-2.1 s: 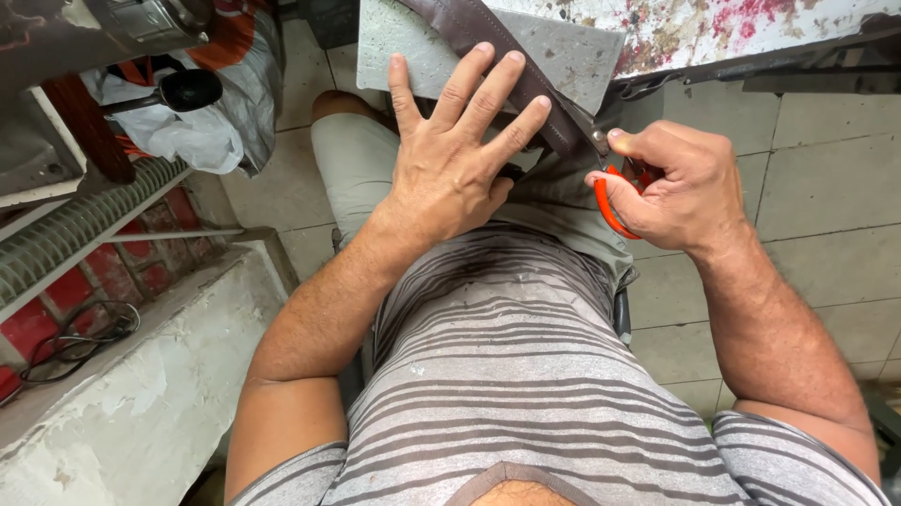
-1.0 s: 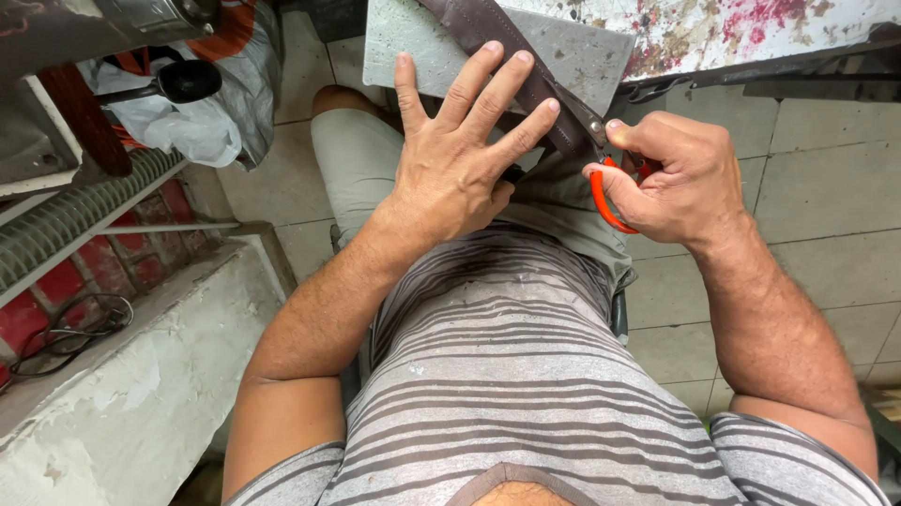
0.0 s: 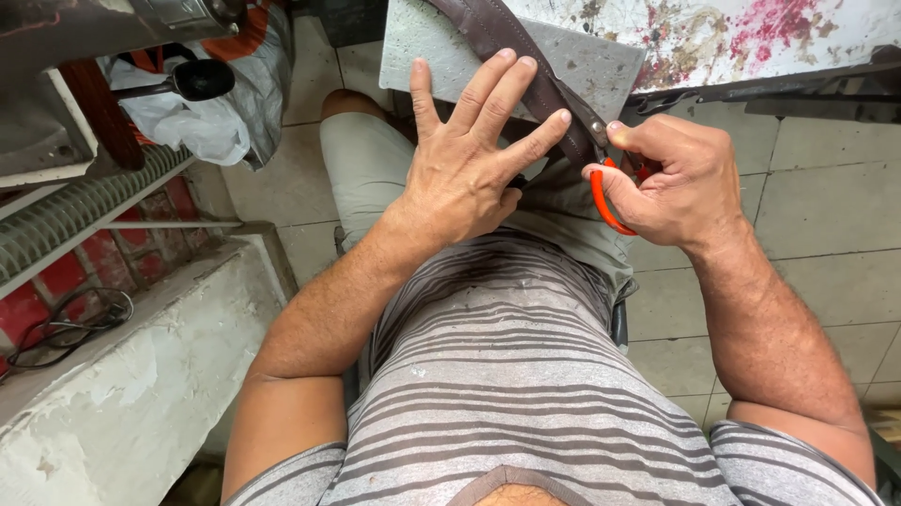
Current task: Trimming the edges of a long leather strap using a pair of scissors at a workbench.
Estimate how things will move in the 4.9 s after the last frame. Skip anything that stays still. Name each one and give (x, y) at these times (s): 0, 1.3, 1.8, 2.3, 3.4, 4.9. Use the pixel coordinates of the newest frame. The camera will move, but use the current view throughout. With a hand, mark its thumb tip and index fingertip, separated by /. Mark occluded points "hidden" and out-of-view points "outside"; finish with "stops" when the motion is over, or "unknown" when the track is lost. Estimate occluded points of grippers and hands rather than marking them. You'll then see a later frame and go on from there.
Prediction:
orange-handled scissors: (604, 145) (621, 164) (614, 157) stops
right hand: (596, 164)/(613, 147) (615, 183)/(631, 165) (609, 178)/(627, 158) (607, 172)/(624, 151) (614, 173)/(631, 159) (614, 169)/(633, 159)

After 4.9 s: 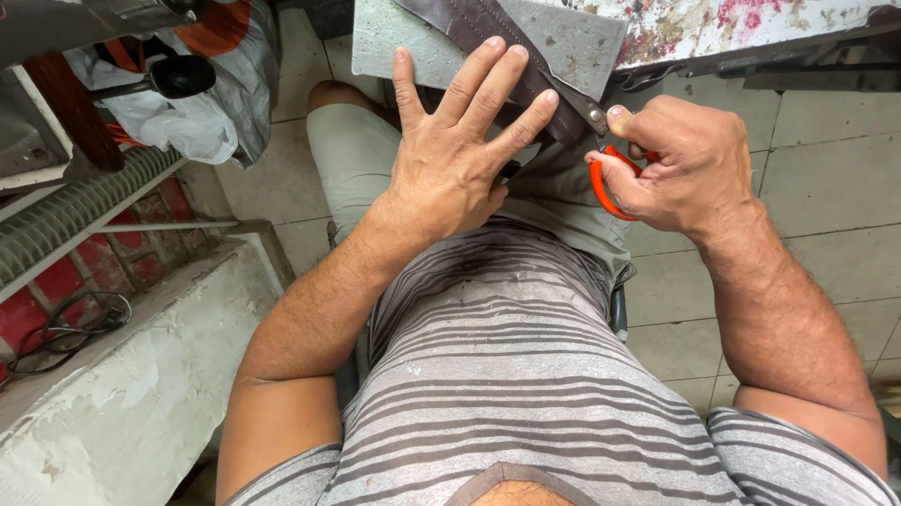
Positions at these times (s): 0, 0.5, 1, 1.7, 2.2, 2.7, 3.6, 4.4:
long dark brown leather strap: (524, 67) (521, 64) (522, 62) (515, 55) (505, 48) (503, 50) (504, 60) (518, 67)
left hand: (483, 176)/(555, 95) (479, 179)/(554, 94) (483, 180)/(555, 96) (483, 181)/(555, 95) (485, 182)/(554, 98) (501, 200)/(554, 109) (483, 178)/(532, 88) (490, 173)/(544, 84)

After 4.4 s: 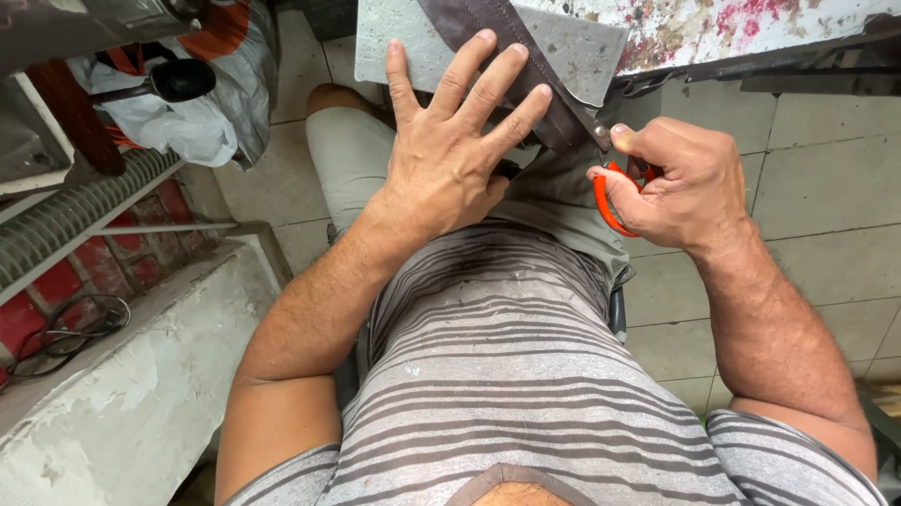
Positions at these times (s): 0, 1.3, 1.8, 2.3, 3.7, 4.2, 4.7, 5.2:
orange-handled scissors: (607, 148) (595, 130) (610, 147) (605, 145) (594, 139) (591, 137) (590, 131) (579, 120)
long dark brown leather strap: (521, 73) (520, 75) (531, 81) (531, 79) (541, 119) (536, 111) (537, 108) (531, 102)
left hand: (492, 177)/(547, 90) (485, 184)/(548, 97) (490, 185)/(544, 98) (490, 188)/(547, 99) (490, 195)/(533, 103) stops
right hand: (602, 166)/(622, 152) (592, 151)/(608, 135) (605, 170)/(623, 153) (598, 166)/(616, 149) (595, 163)/(613, 155) (588, 163)/(606, 151) (585, 158)/(601, 143) (575, 150)/(596, 136)

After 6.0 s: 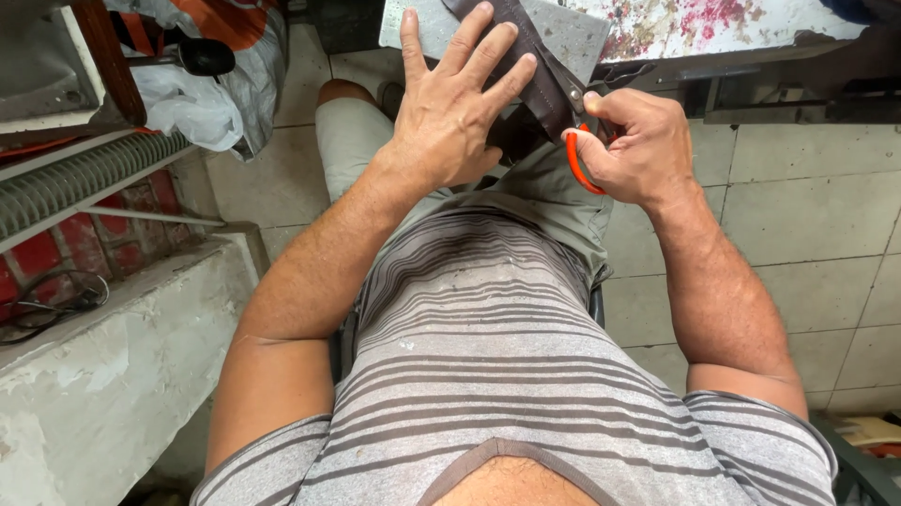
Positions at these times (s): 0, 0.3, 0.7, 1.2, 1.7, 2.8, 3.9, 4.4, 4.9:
orange-handled scissors: (580, 108) (577, 102) (576, 104) (586, 117) (583, 117) (589, 126) (581, 113) (578, 108) (593, 123)
long dark brown leather strap: (536, 77) (535, 78) (533, 80) (541, 83) (539, 85) (540, 88) (538, 89) (538, 87) (550, 96)
right hand: (577, 134)/(591, 119) (579, 128)/(596, 119) (573, 127)/(587, 111) (584, 140)/(599, 126) (581, 134)/(597, 127) (586, 145)/(602, 132) (579, 132)/(595, 123) (576, 128)/(592, 115) (590, 147)/(604, 133)

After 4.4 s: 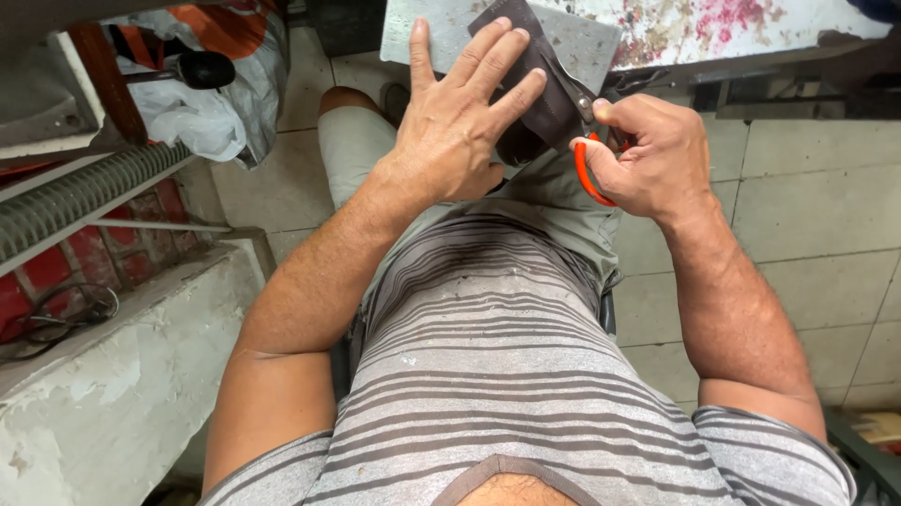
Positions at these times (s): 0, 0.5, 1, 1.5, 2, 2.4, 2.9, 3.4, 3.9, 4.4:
orange-handled scissors: (588, 118) (603, 133) (597, 128) (591, 118) (590, 115) (586, 112) (582, 119) (577, 108) (575, 103) (684, 80)
left hand: (486, 164)/(539, 77) (507, 175)/(548, 81) (500, 172)/(548, 80) (500, 176)/(550, 80) (502, 178)/(552, 79) (501, 184)/(550, 87) (495, 180)/(548, 93) (494, 178)/(551, 93) (495, 178)/(550, 91) (499, 187)/(548, 94)
right hand: (587, 139)/(603, 125) (601, 157)/(616, 143) (592, 150)/(609, 138) (589, 143)/(604, 129) (587, 139)/(605, 132) (581, 140)/(603, 137) (580, 140)/(595, 127) (575, 132)/(590, 119) (575, 123)/(595, 120) (661, 76)/(692, 61)

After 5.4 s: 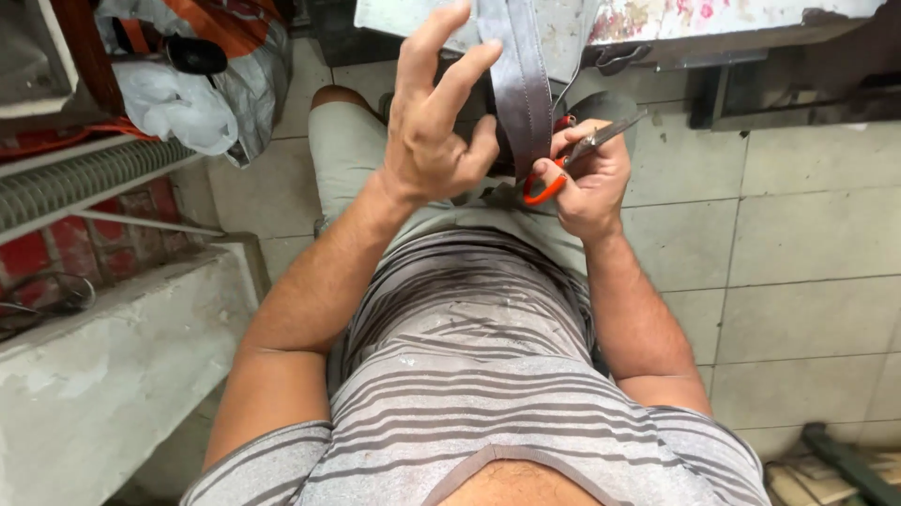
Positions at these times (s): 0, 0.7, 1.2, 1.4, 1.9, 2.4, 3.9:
orange-handled scissors: (580, 150) (607, 128) (728, 54) (672, 43) (632, 55) (606, 80) (601, 60)
long dark brown leather strap: (518, 91) (478, 97) (476, 52) (516, 67) (525, 9) (547, 17) (546, 2)
thin leather offcut strip: (566, 90) (568, 41) outside outside stops
left hand: (484, 116)/(492, 51) (453, 139)/(463, 129) (452, 92)/(454, 28) (448, 47)/(467, 63) (502, 18)/(487, 40) (530, 4)/(519, 14) (539, 5)/outside
right hand: (539, 157)/(569, 137) (567, 139)/(607, 112) (668, 56)/(725, 26) (616, 50)/(680, 8) (600, 75)/(641, 35) (601, 111)/(621, 82) (604, 89)/(619, 59)

